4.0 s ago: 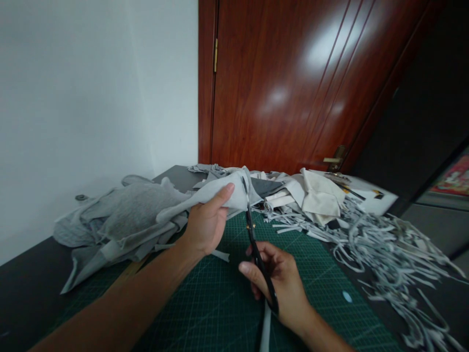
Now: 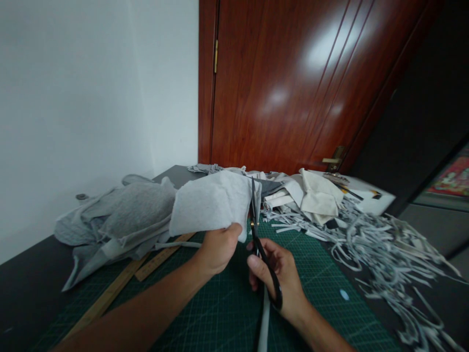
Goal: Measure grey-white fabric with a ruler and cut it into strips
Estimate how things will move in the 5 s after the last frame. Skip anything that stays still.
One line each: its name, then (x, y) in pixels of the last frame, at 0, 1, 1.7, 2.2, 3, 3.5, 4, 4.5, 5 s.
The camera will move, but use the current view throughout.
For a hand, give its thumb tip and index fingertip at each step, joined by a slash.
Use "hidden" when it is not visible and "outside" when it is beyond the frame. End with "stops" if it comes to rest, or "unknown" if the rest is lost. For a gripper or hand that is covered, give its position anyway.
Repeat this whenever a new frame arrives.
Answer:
black tailor scissors: (258, 244) (259, 243) (261, 242) (253, 247) (250, 253) (250, 252) stops
grey-white fabric piece: hidden (218, 212) (223, 206) (220, 198) (218, 193) (216, 190) (216, 186) (219, 189) (219, 189)
right hand: (240, 263)/(247, 254) (242, 260)/(245, 257) (248, 250)/(250, 256) (238, 263)/(243, 260) (232, 279)/(241, 265) (233, 281)/(241, 264) (235, 277)/(241, 263) (236, 276)/(242, 263) (240, 271)/(242, 259)

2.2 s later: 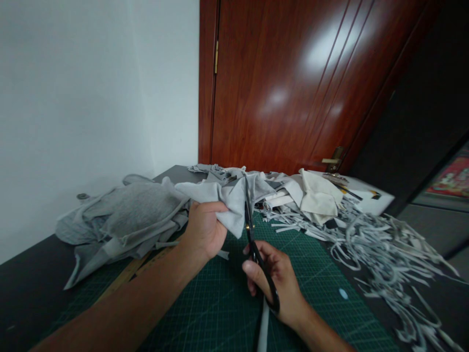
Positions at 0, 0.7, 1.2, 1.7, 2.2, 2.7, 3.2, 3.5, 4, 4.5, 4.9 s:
grey-white fabric piece: (221, 198) (219, 192) (217, 190) (217, 186) (220, 189) (220, 189) (219, 189) (219, 189) (218, 188) (220, 194) (231, 206)
left hand: (232, 206)/(224, 177) (237, 193)/(224, 176) (236, 188)/(222, 178) (241, 187)/(222, 166) (245, 191)/(223, 165) (241, 192)/(223, 170) (244, 195)/(227, 175) (244, 195)/(226, 175) (244, 195)/(225, 171) (243, 196)/(227, 177) (235, 188)/(243, 187)
right hand: (239, 262)/(244, 259) (233, 278)/(241, 264) (234, 279)/(242, 263) (236, 275)/(242, 262) (237, 274)/(242, 262) (240, 269)/(243, 258) (242, 268)/(243, 257) (243, 264)/(244, 258) (240, 260)/(245, 261) (235, 264)/(244, 261) (231, 267)/(243, 259)

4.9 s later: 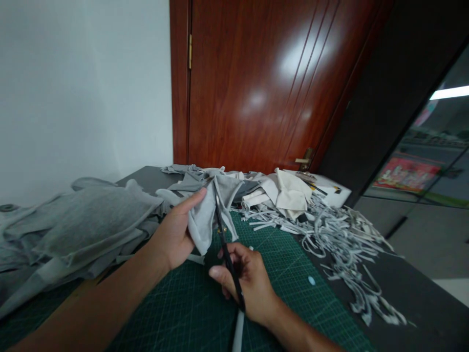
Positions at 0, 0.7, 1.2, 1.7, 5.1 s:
grey-white fabric piece: (204, 210) (193, 200) (187, 196) (184, 197) hidden
left hand: (208, 191)/(217, 190) (205, 209)/(205, 185) (207, 194)/(200, 179) (213, 197)/(186, 178) unknown
right hand: (203, 276)/(217, 265) (200, 282)/(214, 268) (198, 284)/(214, 268) (201, 292)/(214, 269) (208, 276)/(218, 263)

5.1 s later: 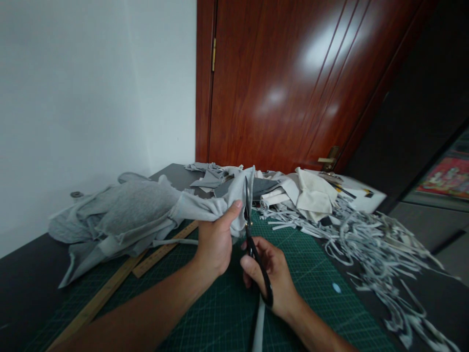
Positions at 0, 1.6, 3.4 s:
right hand: (233, 264)/(241, 254) (244, 256)/(243, 253) (242, 258)/(245, 257)

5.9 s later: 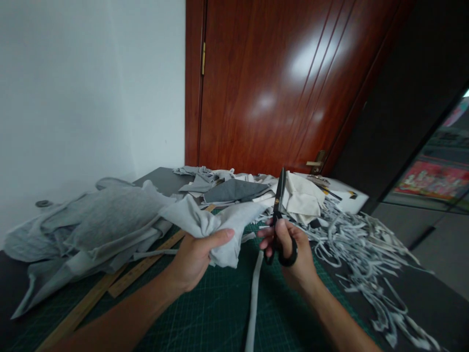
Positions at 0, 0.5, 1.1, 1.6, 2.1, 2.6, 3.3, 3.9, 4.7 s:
black tailor scissors: (279, 219) (282, 206) (292, 212) (278, 216) (270, 226) (279, 215) (287, 218) (284, 218) (246, 247)
grey-white fabric piece: (216, 223) (227, 234) (238, 242) (237, 277) (222, 255) (234, 249) (239, 235) (237, 234) (199, 180)
left hand: (238, 229)/(232, 208) (229, 227)/(226, 213) (220, 214)/(226, 204) (255, 217)/(266, 215) unknown
right hand: (271, 219)/(266, 229) (263, 225)/(271, 214) (284, 225)/(284, 221) (271, 246)/(265, 231) (257, 261)/(260, 240) (261, 221)/(267, 221) (267, 222)/(273, 224) (264, 225)/(271, 227) (232, 282)/(238, 264)

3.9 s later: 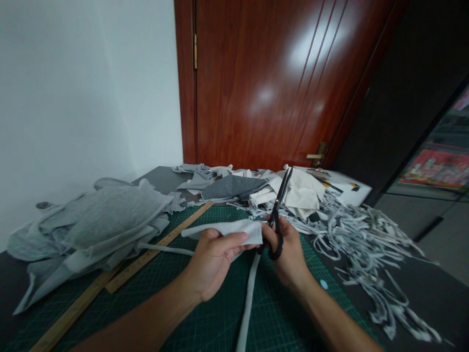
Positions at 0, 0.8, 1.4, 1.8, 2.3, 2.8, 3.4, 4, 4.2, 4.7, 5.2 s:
black tailor scissors: (277, 213) (238, 243) stops
grey-white fabric piece: (229, 231) (187, 177) (193, 182) (196, 188) (199, 190) (198, 191) (197, 190) (200, 191) (200, 191) (201, 191) (204, 194)
left hand: (253, 233)/(253, 226) (216, 179)/(209, 181) (219, 187)/(217, 194) (221, 193)/(224, 204) (224, 197)/(226, 211) (224, 197)/(225, 212) (224, 196)/(224, 211) (226, 200)/(226, 215) (226, 200)/(225, 216) (225, 201)/(224, 216) (229, 207)/(226, 222)
right hand: (255, 221)/(264, 222) (222, 278)/(230, 260) (223, 277)/(227, 252) (224, 275)/(228, 254) (226, 273)/(230, 257) (221, 275)/(232, 260) (219, 280)/(230, 261) stops

